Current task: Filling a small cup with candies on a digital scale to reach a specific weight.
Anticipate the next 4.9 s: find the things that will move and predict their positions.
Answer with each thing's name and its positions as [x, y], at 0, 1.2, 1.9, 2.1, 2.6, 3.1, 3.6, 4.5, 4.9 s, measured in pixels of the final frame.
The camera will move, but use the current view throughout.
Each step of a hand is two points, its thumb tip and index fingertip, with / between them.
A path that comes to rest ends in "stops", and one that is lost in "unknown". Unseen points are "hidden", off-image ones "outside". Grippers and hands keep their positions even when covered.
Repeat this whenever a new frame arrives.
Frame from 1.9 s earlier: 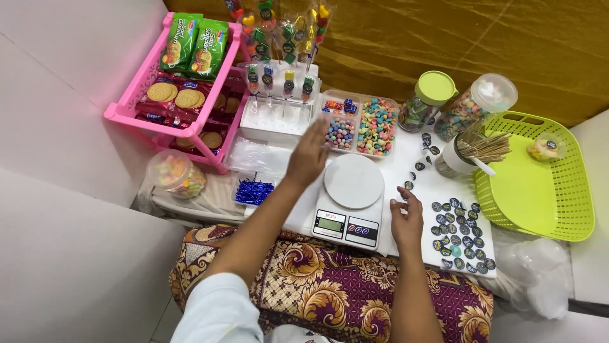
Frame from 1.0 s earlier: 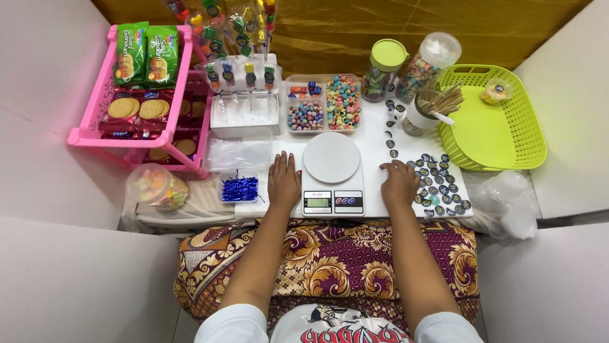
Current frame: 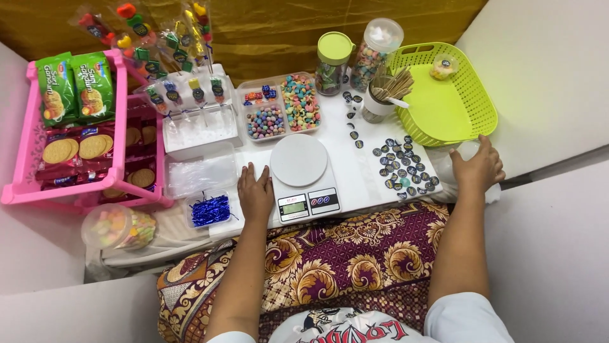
small clear plastic cup with hinged lid: [468, 151] [309, 155] [301, 159] [301, 159] [295, 153] [304, 167] [299, 164] [300, 154] [297, 153]
white plastic spoon: [397, 102] [397, 102] [397, 102] [397, 102] [406, 99] [336, 144] [318, 153] [310, 158] [341, 132]
left hand: [268, 179]/[267, 168] [273, 183]/[261, 158] [276, 179]/[262, 166] [274, 179]/[259, 164] [269, 177]/[263, 169] [269, 175]/[263, 178] [281, 183]/[265, 179] [289, 183]/[264, 159] [288, 179]/[273, 157]
right hand: [452, 150]/[481, 137] [317, 166]/[317, 136] [347, 137]/[357, 122] [401, 110]/[420, 95] [411, 101]/[414, 102] [351, 138]/[350, 136] [326, 150]/[325, 147] [312, 162]/[310, 161] [346, 134]/[344, 128]

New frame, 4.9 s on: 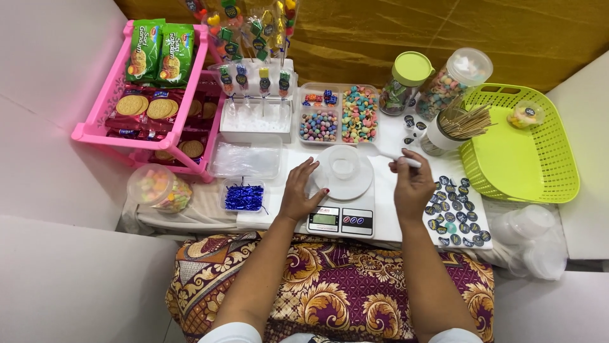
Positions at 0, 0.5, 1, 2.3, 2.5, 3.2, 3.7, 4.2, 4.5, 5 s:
white plastic spoon: [398, 157] [392, 142] [389, 144] [358, 169] [357, 163] [358, 167] [394, 146] [384, 138] [386, 141] [378, 142]
right hand: [403, 161]/[402, 154] [401, 144]/[403, 141] [393, 145]/[393, 143] [364, 166]/[363, 164] [365, 162]/[361, 161] [362, 162]/[361, 163] [405, 146]/[399, 145] [390, 140]/[387, 139] [397, 143]/[392, 142] [388, 145]/[384, 143]

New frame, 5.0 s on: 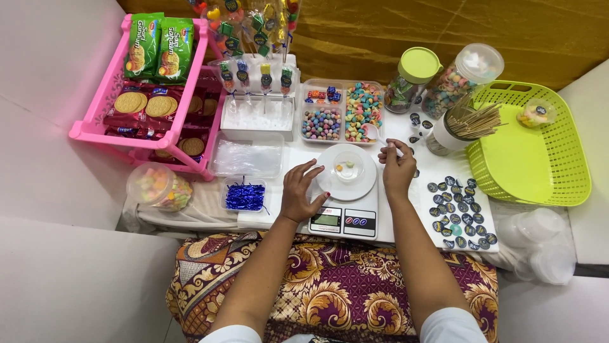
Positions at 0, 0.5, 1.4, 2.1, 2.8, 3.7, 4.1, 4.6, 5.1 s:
white plastic spoon: [383, 141] [395, 142] [361, 169] [363, 166] [364, 168] [382, 137] [387, 140] [389, 141] [395, 140]
right hand: [392, 145]/[388, 142] [409, 145]/[405, 142] [361, 168]/[359, 166] [364, 165]/[364, 165] [368, 163]/[367, 166] [391, 136]/[385, 136] [398, 139]/[393, 138] [402, 143]/[397, 140] [412, 141]/[408, 139]

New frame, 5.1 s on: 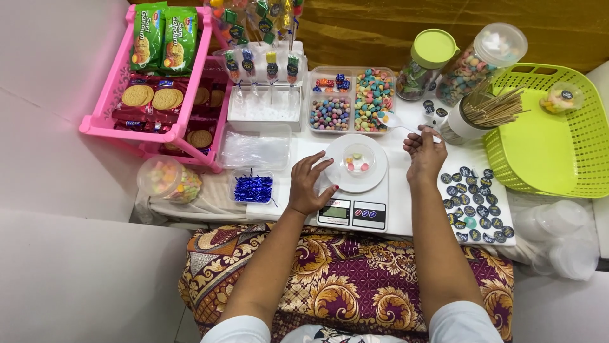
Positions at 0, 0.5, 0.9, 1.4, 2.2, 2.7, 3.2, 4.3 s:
white plastic spoon: [407, 129] [381, 149] [368, 159] [374, 154] [399, 138] [389, 129] [401, 128] [381, 148]
right hand: [425, 130]/[421, 127] [385, 146]/[385, 145] [369, 156]/[368, 155] [374, 152]/[374, 152] [406, 132]/[403, 136] [395, 126]/[392, 128] [414, 126]/[407, 126] [385, 144]/[384, 145]

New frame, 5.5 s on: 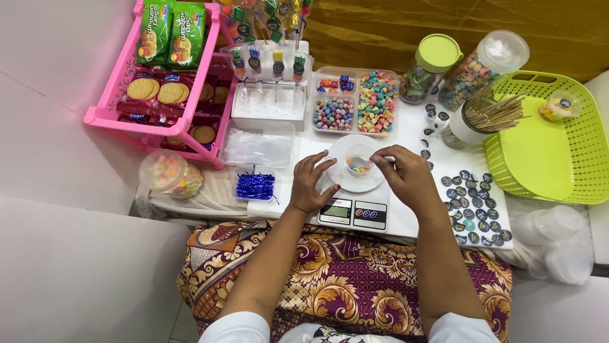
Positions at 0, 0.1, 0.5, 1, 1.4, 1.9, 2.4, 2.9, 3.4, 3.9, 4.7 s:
white plastic spoon: [370, 161] [368, 166] [373, 156] [370, 159] [371, 164] [378, 155] [411, 132] [399, 129] [409, 129] [393, 130] [407, 130]
right hand: [374, 157]/[373, 158] [368, 161]/[368, 159] [374, 154]/[374, 154] [370, 155]/[370, 156] [372, 154]/[373, 156] [380, 150]/[378, 154] [421, 127]/[416, 131] [413, 127]/[406, 126] [429, 128]/[420, 128] [397, 128]/[394, 129] [421, 130]/[413, 128]

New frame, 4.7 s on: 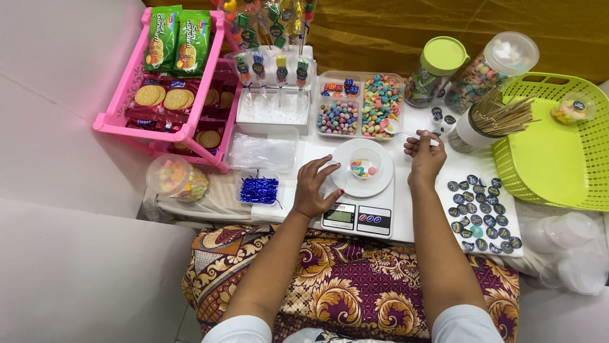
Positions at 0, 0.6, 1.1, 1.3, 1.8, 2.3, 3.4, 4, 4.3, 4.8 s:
white plastic spoon: [411, 134] [419, 135] [373, 165] [381, 160] [381, 157] [374, 166] [379, 159] stops
right hand: [425, 134]/[418, 132] [444, 129]/[432, 132] [377, 161]/[376, 162] [385, 157]/[384, 158] [379, 157]/[381, 157] [369, 164]/[370, 163] [375, 156]/[375, 158] stops

